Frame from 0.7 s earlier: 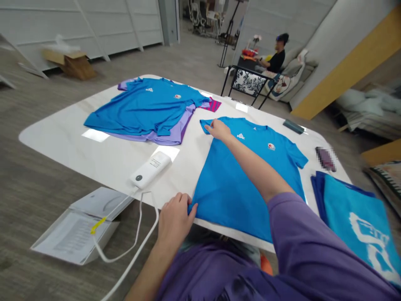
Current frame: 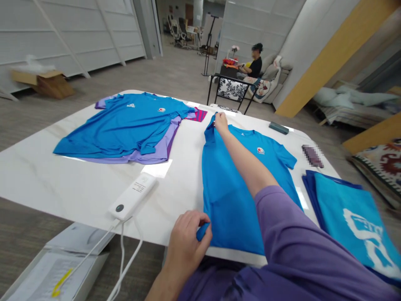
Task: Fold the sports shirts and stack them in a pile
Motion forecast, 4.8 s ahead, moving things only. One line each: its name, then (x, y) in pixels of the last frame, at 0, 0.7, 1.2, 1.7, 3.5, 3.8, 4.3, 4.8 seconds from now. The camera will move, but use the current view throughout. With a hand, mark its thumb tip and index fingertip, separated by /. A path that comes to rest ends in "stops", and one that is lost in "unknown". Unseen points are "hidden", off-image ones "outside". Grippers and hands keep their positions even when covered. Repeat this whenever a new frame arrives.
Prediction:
blue sports shirt: (238, 184) (268, 195) (253, 185) (263, 182) (257, 193) (250, 191) (246, 176) (243, 180)
left hand: (209, 225)/(211, 226) (251, 226)/(258, 216) (236, 226)/(239, 200) (238, 223)/(231, 195) (248, 141)/(240, 136) (264, 160)/(258, 155) (264, 222)/(261, 224) (253, 232)/(251, 217)

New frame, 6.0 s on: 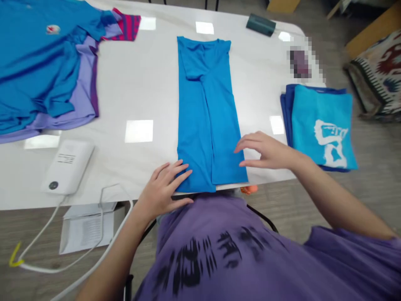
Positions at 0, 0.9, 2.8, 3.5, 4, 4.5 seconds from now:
blue sports shirt: (207, 113) (224, 172) outside (327, 135) (330, 128) (330, 128)
blue sports shirt: (34, 63) (34, 63) (34, 63) (34, 63) (34, 63) (18, 75)
left hand: (190, 196)/(193, 171) (182, 233)/(202, 226) outside (323, 165)/(329, 134) (82, 92)/(79, 89) (55, 102)/(50, 100)
right hand: (241, 166)/(234, 153) (295, 214)/(276, 209) outside (336, 115)/(334, 109) (227, 88)/(227, 84) (88, 35)/(92, 39)

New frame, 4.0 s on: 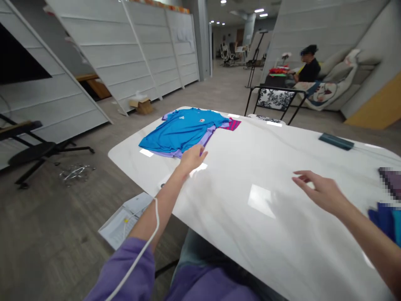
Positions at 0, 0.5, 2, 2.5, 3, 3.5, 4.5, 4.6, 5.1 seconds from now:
blue sports shirt: (185, 130) (178, 131) (268, 209) (265, 208) (257, 208) (261, 198) (261, 206) (258, 210) (262, 197)
left hand: (208, 153)/(205, 150) (188, 149)/(186, 147) (272, 227)/(276, 213) (229, 216)/(234, 195) (239, 145)/(233, 140) (250, 162)/(243, 149) (250, 159)/(250, 152) (256, 148)/(254, 142) (251, 149)/(244, 140)
right hand: (294, 180)/(294, 176) (216, 128)/(216, 129) (330, 181)/(325, 174) (306, 167)/(317, 163) (321, 169)/(328, 167) (312, 182)/(323, 169) (316, 167)/(314, 163) (310, 160)/(310, 156) (283, 150)/(286, 150)

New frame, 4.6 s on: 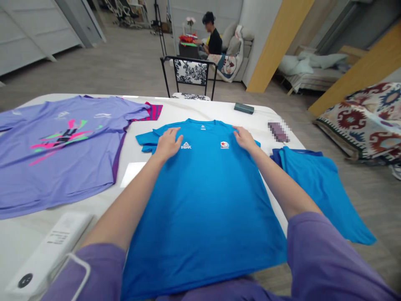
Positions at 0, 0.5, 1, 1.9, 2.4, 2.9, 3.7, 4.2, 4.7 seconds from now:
blue sports shirt: (207, 201) (207, 185) (190, 191) (226, 197) (220, 190) (217, 191) (230, 199) (231, 195) (209, 196)
left hand: (183, 138)/(181, 130) (178, 140)/(168, 130) (131, 270)/(122, 274) (215, 287)/(221, 265) (198, 247)/(204, 218) (200, 249)/(203, 218) (254, 152)/(250, 149) (262, 142)/(258, 138) (210, 126)/(200, 128)
right hand: (233, 133)/(232, 128) (211, 130)/(214, 128) unknown

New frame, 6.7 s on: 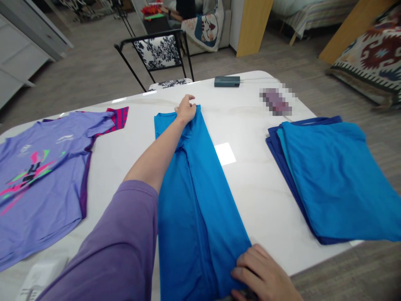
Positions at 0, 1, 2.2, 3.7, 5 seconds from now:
blue sports shirt: (194, 201) (191, 215) (197, 183) (399, 187) (283, 150)
right hand: (236, 296)/(230, 280) (254, 294)/(241, 283) (195, 159)/(196, 144) outside unknown

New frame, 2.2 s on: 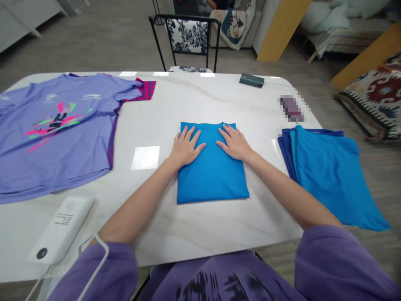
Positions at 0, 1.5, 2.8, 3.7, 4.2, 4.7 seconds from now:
blue sports shirt: (211, 163) (370, 184) (295, 146) stops
lavender sports shirt with neon print: (56, 132) (56, 132) (56, 132) (51, 134) (83, 136) (193, 183)
left hand: (205, 143)/(201, 131) (373, 135)/(354, 117) (104, 173)/(99, 166) (49, 166)/(59, 165) (63, 196)/(77, 196) (236, 242)/(239, 221)
right hand: (217, 140)/(219, 128) outside unknown

